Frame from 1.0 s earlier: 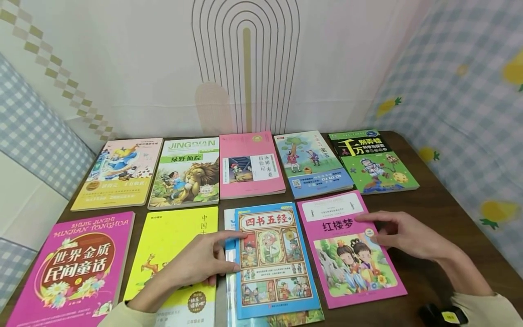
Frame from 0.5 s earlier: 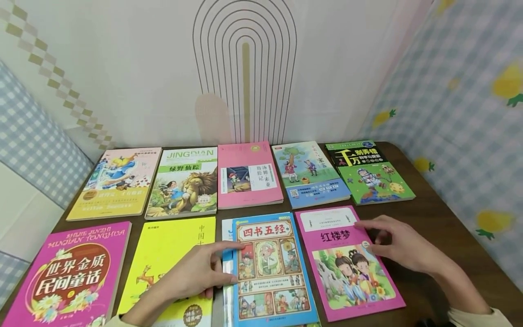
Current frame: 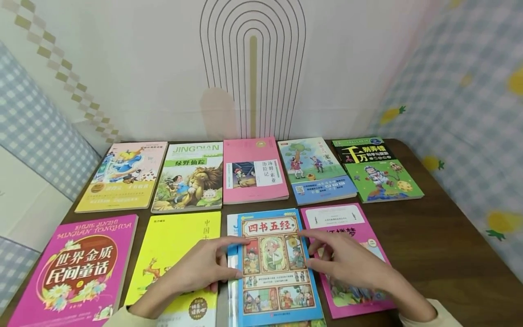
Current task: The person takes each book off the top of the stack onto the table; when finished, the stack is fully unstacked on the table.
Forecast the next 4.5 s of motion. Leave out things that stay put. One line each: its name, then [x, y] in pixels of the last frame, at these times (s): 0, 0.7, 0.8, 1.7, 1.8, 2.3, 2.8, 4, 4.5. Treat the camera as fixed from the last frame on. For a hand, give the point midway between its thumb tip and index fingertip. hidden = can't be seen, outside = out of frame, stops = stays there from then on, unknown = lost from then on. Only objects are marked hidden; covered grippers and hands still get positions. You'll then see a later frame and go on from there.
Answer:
blue illustrated book titled 四书五经: [275, 264] [274, 265] [275, 264] [291, 260] [292, 261] [308, 261] [349, 242] [433, 242] [429, 250]
right hand: [301, 246] [294, 242] [294, 240] [307, 241] [310, 241] [326, 238] [369, 222] [454, 227] [447, 230]

